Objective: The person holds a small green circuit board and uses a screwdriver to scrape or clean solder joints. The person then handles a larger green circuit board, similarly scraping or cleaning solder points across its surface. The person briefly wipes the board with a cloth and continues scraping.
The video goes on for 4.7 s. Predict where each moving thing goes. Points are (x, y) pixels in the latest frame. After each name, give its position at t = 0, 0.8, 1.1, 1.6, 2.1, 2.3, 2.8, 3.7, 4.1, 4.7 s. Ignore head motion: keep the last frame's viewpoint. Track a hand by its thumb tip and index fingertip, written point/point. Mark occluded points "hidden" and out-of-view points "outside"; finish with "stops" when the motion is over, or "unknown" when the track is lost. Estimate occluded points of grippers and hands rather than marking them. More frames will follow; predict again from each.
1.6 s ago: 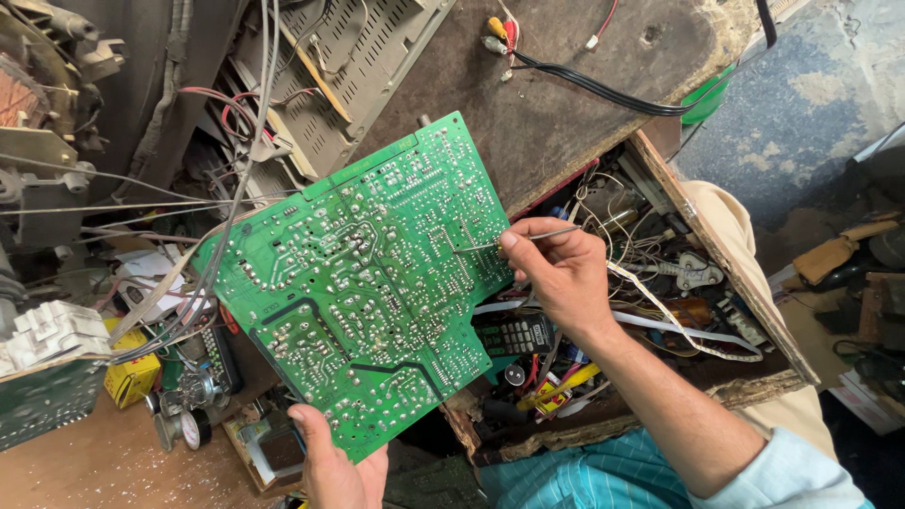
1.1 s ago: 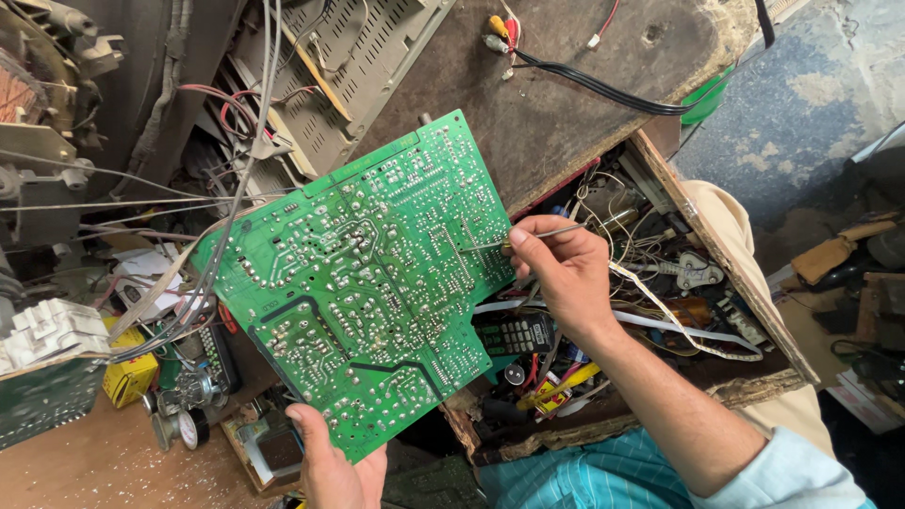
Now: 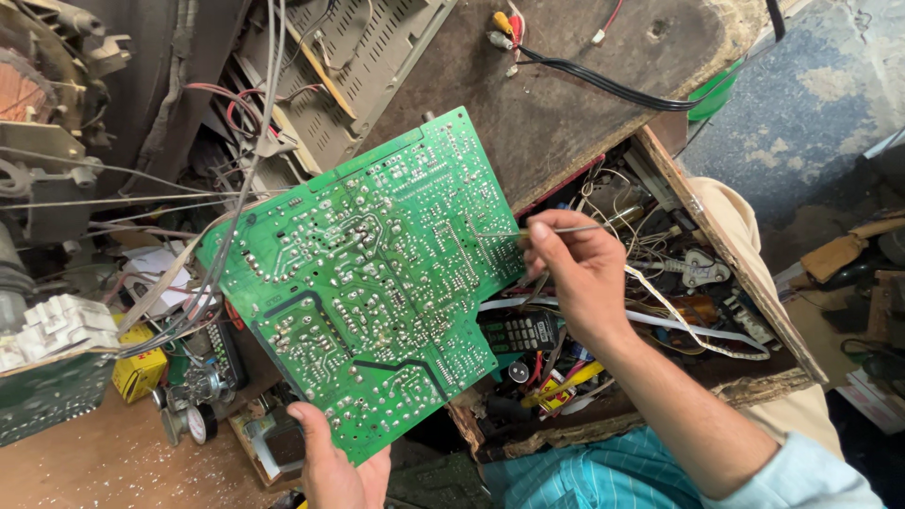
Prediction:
thin metal screwdriver: (534, 232) (536, 254) (531, 257) (535, 255) (534, 251) (529, 255) (546, 244) (540, 249) (541, 239) (538, 240)
right hand: (535, 235)/(529, 228) (532, 257)/(535, 245) (531, 261)/(550, 243) (531, 260)/(550, 245) (531, 257)/(551, 244) (529, 258)/(549, 243) (544, 247)/(567, 234) (539, 249)/(559, 238) (542, 241)/(563, 231) (535, 245)/(558, 235)

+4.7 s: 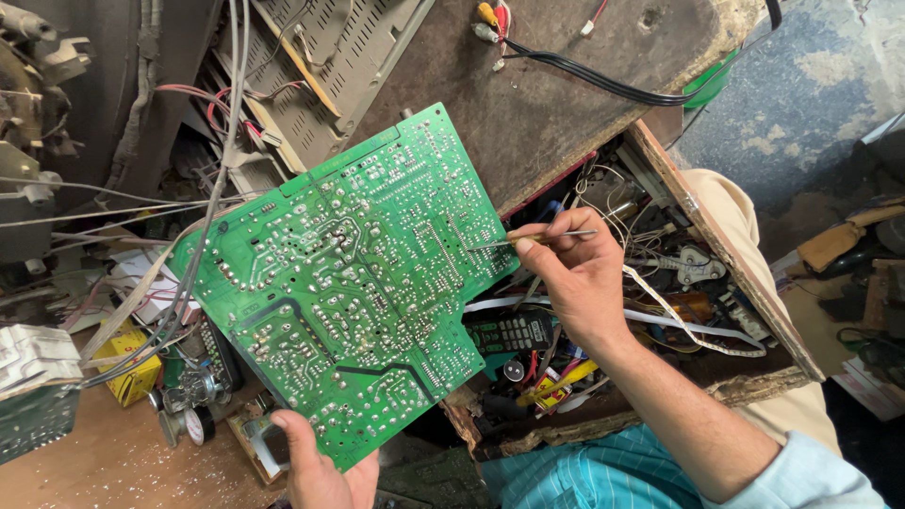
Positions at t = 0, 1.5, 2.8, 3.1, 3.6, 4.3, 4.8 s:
large green circuit board: (346, 279) (353, 277) (386, 275) (390, 288) (394, 296) (398, 315) (398, 303)
thin metal screwdriver: (530, 239) (544, 240) (546, 219) stops
left hand: (274, 417)/(314, 369) (279, 413)/(327, 362) (320, 401)/(364, 349) (328, 409)/(371, 355) (340, 419)/(382, 369) (347, 437)/(392, 380) (331, 433)/(380, 372)
right hand: (527, 244)/(551, 233) (537, 246)/(562, 234) (546, 218)/(558, 199) (546, 216)/(545, 201) stops

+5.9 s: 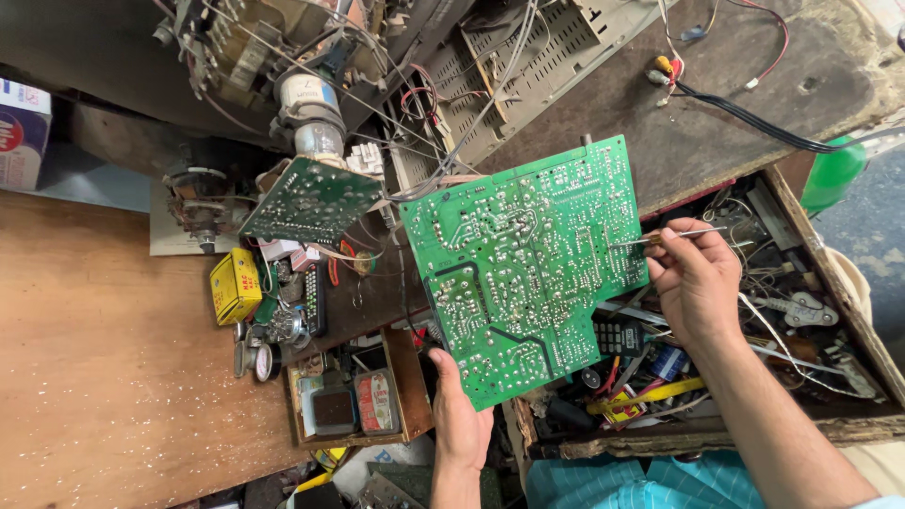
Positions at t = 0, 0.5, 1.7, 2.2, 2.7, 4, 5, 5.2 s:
large green circuit board: (523, 263) (521, 268) (534, 172) (544, 186) stops
thin metal screwdriver: (666, 238) (740, 299) hidden hidden hidden hidden hidden hidden
dark teal cloth: hidden hidden hidden hidden outside (710, 381) outside (744, 470)
left hand: (431, 352)/(472, 325) (423, 360)/(470, 326) (474, 298)/(490, 271) (491, 330)/(517, 326) (674, 311)/(698, 304) (675, 200)/(745, 230) (676, 193)/(755, 234) (675, 192)/(756, 239)
right hand: (671, 234)/(674, 227) (710, 310)/(770, 254) unknown

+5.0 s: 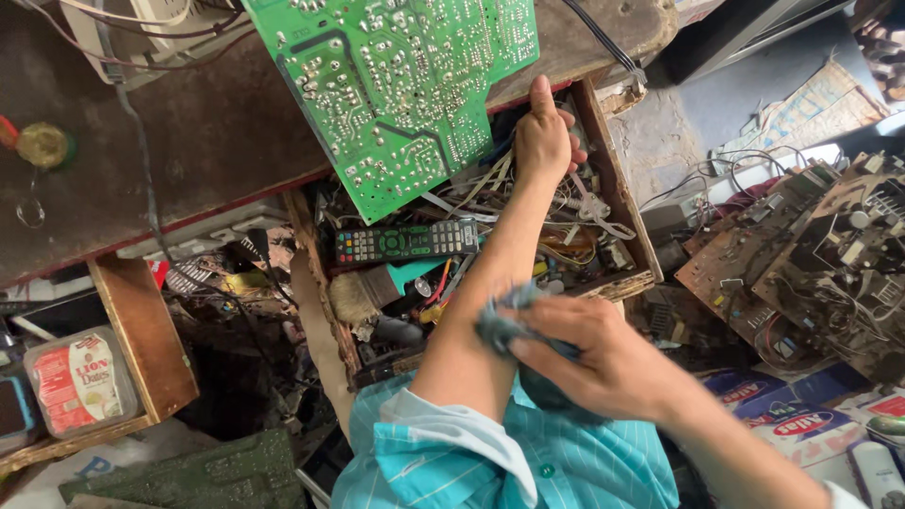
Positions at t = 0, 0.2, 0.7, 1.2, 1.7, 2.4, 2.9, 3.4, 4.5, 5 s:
large green circuit board: (393, 59) (393, 59) (393, 59) (393, 59) (393, 59) (404, 38) (400, 34) (383, 42) (306, 116) (308, 109)
thin metal screwdriver: hidden hidden hidden hidden hidden (505, 215) (530, 183) (548, 34) (533, 64) (509, 130)
dark teal cloth: (534, 339) (604, 274) (535, 340) (877, 298) hidden hidden hidden hidden hidden hidden
left hand: (536, 70)/(573, 123) (537, 66)/(576, 126) (537, 69)/(575, 119) (599, 175)/(592, 170) (406, 220)/(403, 210) (278, 87)/(292, 72) (295, 79)/(301, 58) (326, 98)/(293, 61) (211, 136)/(231, 123) (215, 130)/(230, 114)
right hand: (523, 340)/(517, 326) (619, 198)/(624, 214) (518, 346)/(513, 335) (769, 250)/(763, 218) (795, 204)/(785, 168) (540, 257)/(524, 242) (537, 197)/(523, 185) (547, 43)/(539, 41) (537, 116)/(520, 53) (491, 123)/(494, 109)

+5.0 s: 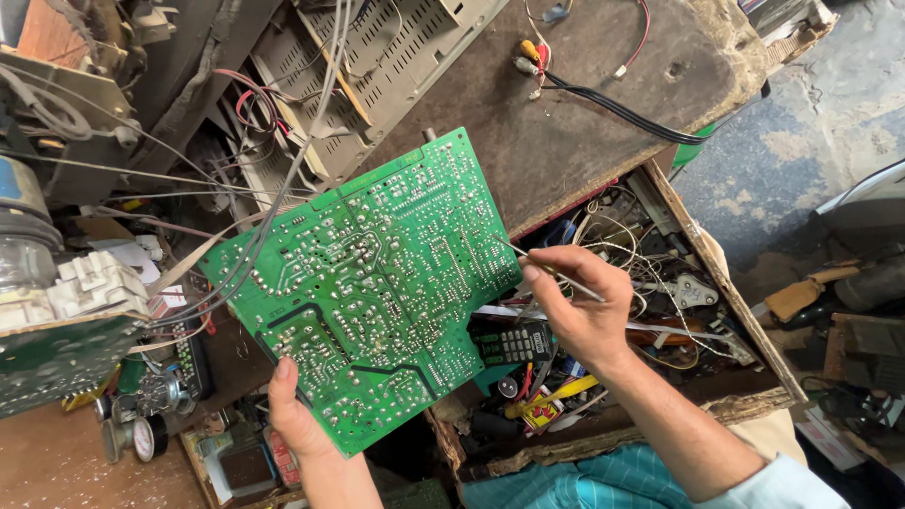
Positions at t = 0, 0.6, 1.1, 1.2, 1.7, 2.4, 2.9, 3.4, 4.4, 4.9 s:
thin metal screwdriver: (554, 273) (519, 256) (519, 261) (520, 263) (527, 281) (549, 271) (547, 270) (544, 273) (554, 272) (553, 275)
left hand: (284, 364)/(307, 317) (283, 367)/(306, 318) (278, 367)/(298, 324) (278, 368)/(298, 325) (277, 372)/(297, 333) (277, 366)/(299, 320) stops
right hand: (532, 270)/(533, 254) (508, 257)/(509, 243) (511, 261)/(510, 254) (513, 264)/(512, 256) (521, 281)/(519, 272) (545, 280)/(544, 262) (540, 268)/(557, 261) (536, 273)/(555, 266) (521, 274)/(536, 276) (515, 252)/(533, 247)

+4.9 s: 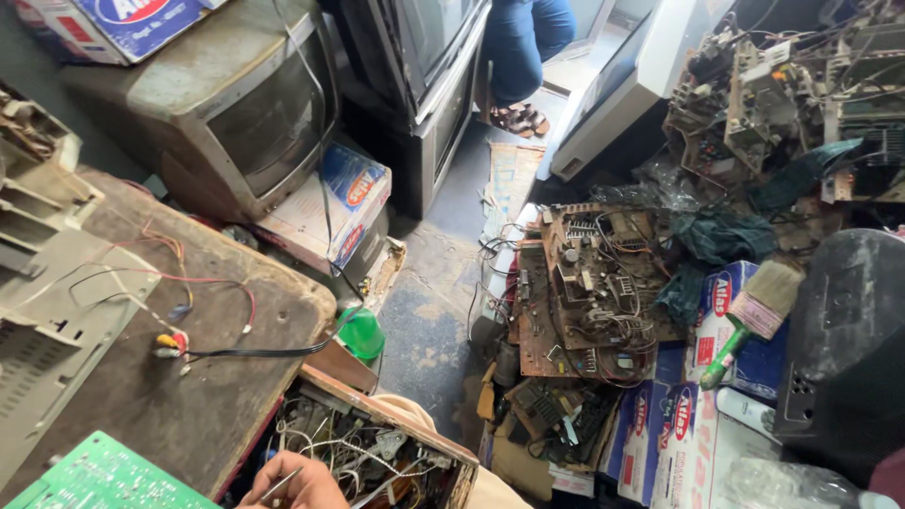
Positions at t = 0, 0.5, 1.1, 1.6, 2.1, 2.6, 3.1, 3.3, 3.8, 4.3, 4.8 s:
thin metal screwdriver: (276, 488) (277, 482) (278, 476) (280, 478) (278, 479) (271, 468) (266, 463) (265, 463) (258, 459) (271, 453) (269, 462)
right hand: (226, 492)/(245, 476) (251, 497)/(264, 489) (271, 476)/(284, 462) (269, 481)/(284, 466) (267, 481)/(281, 466) (261, 469)/(274, 454) (256, 466)/(268, 454) (254, 465)/(264, 453) (243, 467)/(253, 454) (259, 456)/(267, 445) (265, 463)/(260, 458)

